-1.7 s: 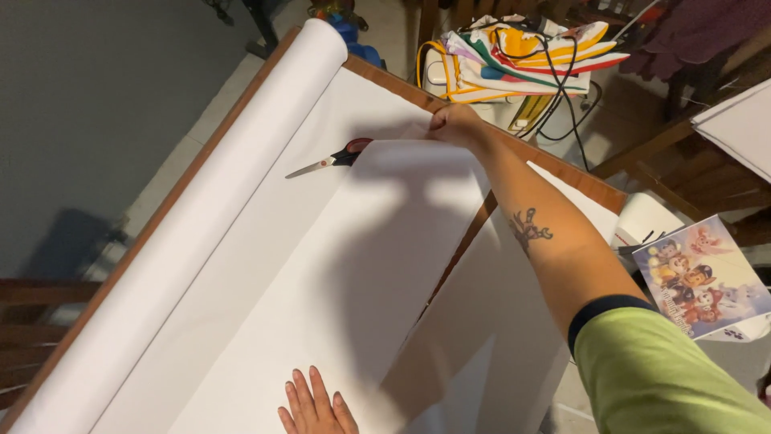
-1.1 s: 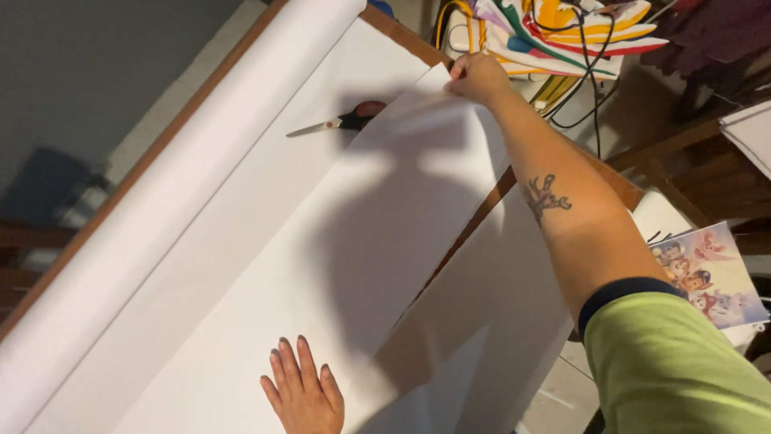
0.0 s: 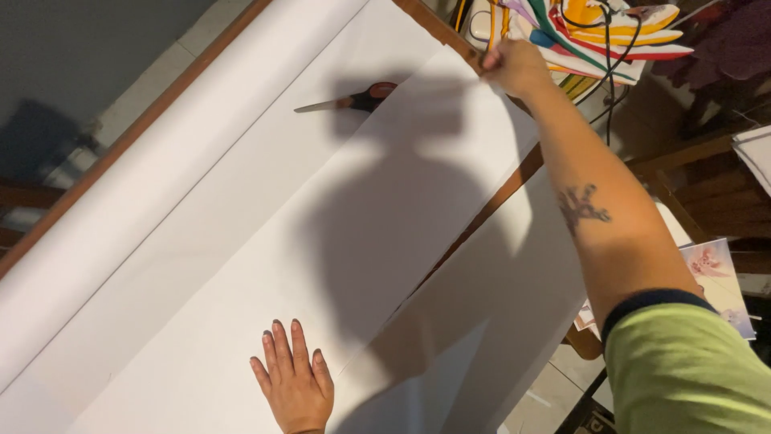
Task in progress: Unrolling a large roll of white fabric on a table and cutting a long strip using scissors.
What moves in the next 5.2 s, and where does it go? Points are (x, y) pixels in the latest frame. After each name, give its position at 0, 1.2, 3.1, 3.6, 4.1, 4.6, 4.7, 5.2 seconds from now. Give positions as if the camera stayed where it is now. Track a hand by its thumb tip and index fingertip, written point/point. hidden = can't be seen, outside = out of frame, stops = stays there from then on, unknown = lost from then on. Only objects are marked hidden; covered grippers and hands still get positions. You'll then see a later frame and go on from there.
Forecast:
red and black scissors: (348, 102) (348, 102) outside outside outside outside outside outside
roll of white fabric with unrolled length: (247, 289) (233, 306) (163, 335) stops
left hand: (317, 354)/(294, 325) (319, 356)/(292, 327) outside outside unknown
right hand: (487, 80)/(488, 73) (475, 101)/(480, 98) outside outside outside outside outside outside

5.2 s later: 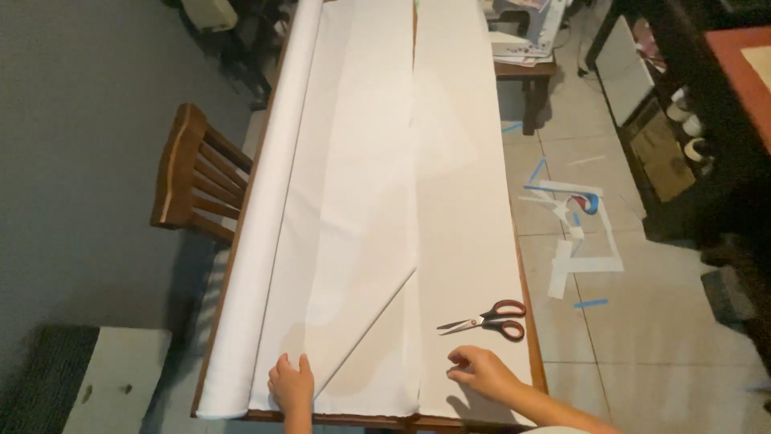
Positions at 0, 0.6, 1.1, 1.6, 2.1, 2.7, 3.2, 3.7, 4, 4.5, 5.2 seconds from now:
red and black scissors: (484, 321) (484, 321) (484, 321) (484, 321) (484, 321) (484, 321) (480, 314) (478, 305) (477, 303) (478, 305) outside
roll of white fabric with unrolled length: (337, 163) (340, 168) (337, 162) (338, 163) (344, 170) (315, 188) stops
left hand: (301, 355)/(285, 356) (299, 355)/(311, 349) (290, 351)/(305, 345) (306, 371)/(290, 380) (310, 378)/(302, 377) (303, 395)/(296, 372) (313, 418)/(301, 381) (319, 415)/(310, 378) (314, 417)/(308, 384) (298, 396)/(302, 391) (299, 396)/(310, 400)
right hand: (450, 373)/(450, 358) (380, 343)/(381, 342) (386, 312)/(385, 311) (410, 378)/(416, 392) (418, 385)/(425, 399) (494, 337)/(499, 324) (511, 309)/(504, 303) (501, 314)/(508, 306) (492, 317)/(504, 311) (495, 322)/(507, 323) outside

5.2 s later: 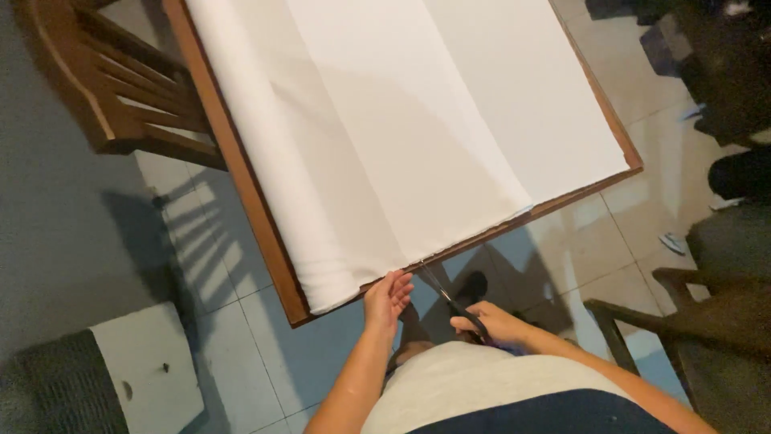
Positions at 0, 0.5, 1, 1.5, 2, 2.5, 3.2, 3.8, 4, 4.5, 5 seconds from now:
red and black scissors: (452, 303) (422, 292) (420, 291) (411, 278) (410, 275) (410, 271) (404, 258) (398, 246) (395, 239) (387, 228) (383, 220)
roll of white fabric with unrolled length: (325, 54) (325, 54) (324, 46) (315, 28) (315, 14) (313, 9) (313, 3) outside stops
right hand: (447, 324)/(457, 334) (414, 317)/(430, 329) (414, 311)/(433, 328) (418, 306)/(432, 321) (414, 299)/(428, 316) (409, 291)/(422, 309) (395, 277)/(409, 294) (390, 265)/(404, 283) (383, 259)/(401, 278) (371, 243)/(395, 265) (364, 238)/(387, 258)

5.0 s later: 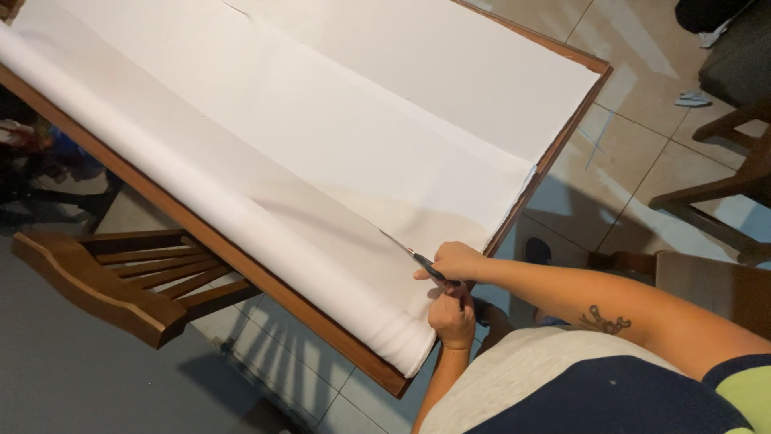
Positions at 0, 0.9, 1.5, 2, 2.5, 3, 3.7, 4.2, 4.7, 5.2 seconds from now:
red and black scissors: (417, 257) (394, 244) (449, 225) (484, 98) stops
roll of white fabric with unrolled length: (241, 130) (237, 136) (241, 132) (244, 117) (254, 118) (244, 121) (256, 129) (249, 143) (247, 135) (243, 134)
left hand: (457, 288)/(459, 294) (457, 292)/(461, 300) (461, 290)/(462, 290) (443, 296)/(441, 293) (441, 298)/(441, 293) (430, 298)/(432, 301) (431, 277)/(421, 287) (393, 247)/(372, 244) (379, 235)/(367, 239) (372, 242)/(373, 248)
right hand: (410, 284)/(441, 288) (384, 263)/(416, 272) (451, 236)/(470, 231) (505, 121)/(506, 111) (493, 157)/(493, 160) (493, 163)/(498, 160) (504, 126)/(505, 129) (409, 232)/(401, 218) (382, 219)/(384, 214) (375, 214)/(384, 207)

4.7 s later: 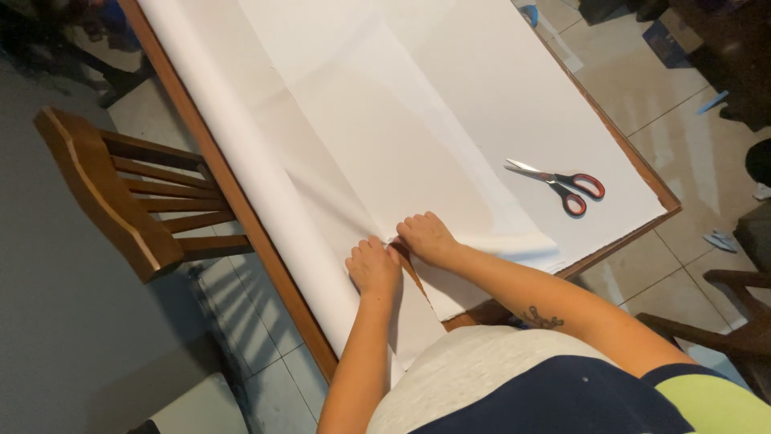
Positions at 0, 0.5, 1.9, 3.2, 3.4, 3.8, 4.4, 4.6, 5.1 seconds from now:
roll of white fabric with unrolled length: (307, 102) (304, 99) (302, 105) (301, 83) stops
left hand: (390, 250)/(377, 250) (380, 253)/(378, 259) (378, 262)/(380, 258) (385, 244)/(380, 248) (382, 246)/(376, 249) (385, 246)/(375, 236) (384, 241)/(377, 235) (383, 236)/(379, 237) (370, 235)/(370, 240)
right hand: (400, 237)/(403, 234) (395, 230)/(407, 227) (393, 240)/(400, 237) (372, 234)/(384, 234) (377, 233)/(387, 234) (379, 238)/(388, 235) (379, 240)/(386, 234) (380, 239)/(386, 234) (367, 240)/(374, 233)

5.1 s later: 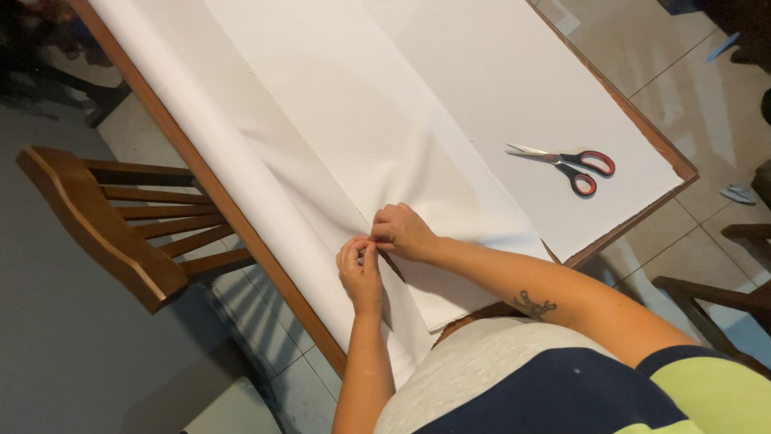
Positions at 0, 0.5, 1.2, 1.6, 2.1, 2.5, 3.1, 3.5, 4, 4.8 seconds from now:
roll of white fabric with unrolled length: (279, 94) (282, 107) (281, 105) (286, 101) (279, 102) (278, 110) (278, 110) (262, 98) (254, 98) (256, 102)
left hand: (373, 244)/(374, 248) (365, 241)/(368, 243) (365, 250)/(361, 247) (361, 233)/(364, 234) (369, 247)/(374, 246) (365, 257)/(367, 259) (349, 238)/(353, 240) (355, 238)/(355, 240) (357, 242)/(356, 248) (368, 247)/(366, 253)
right hand: (372, 246)/(378, 238) (364, 240)/(373, 233) (367, 232)/(371, 231) (366, 236)/(365, 229) (354, 232)/(364, 221) (344, 223)/(354, 215) (339, 219)/(353, 215) (331, 202)/(343, 194) (315, 200)/(338, 193) (333, 213)/(346, 206)

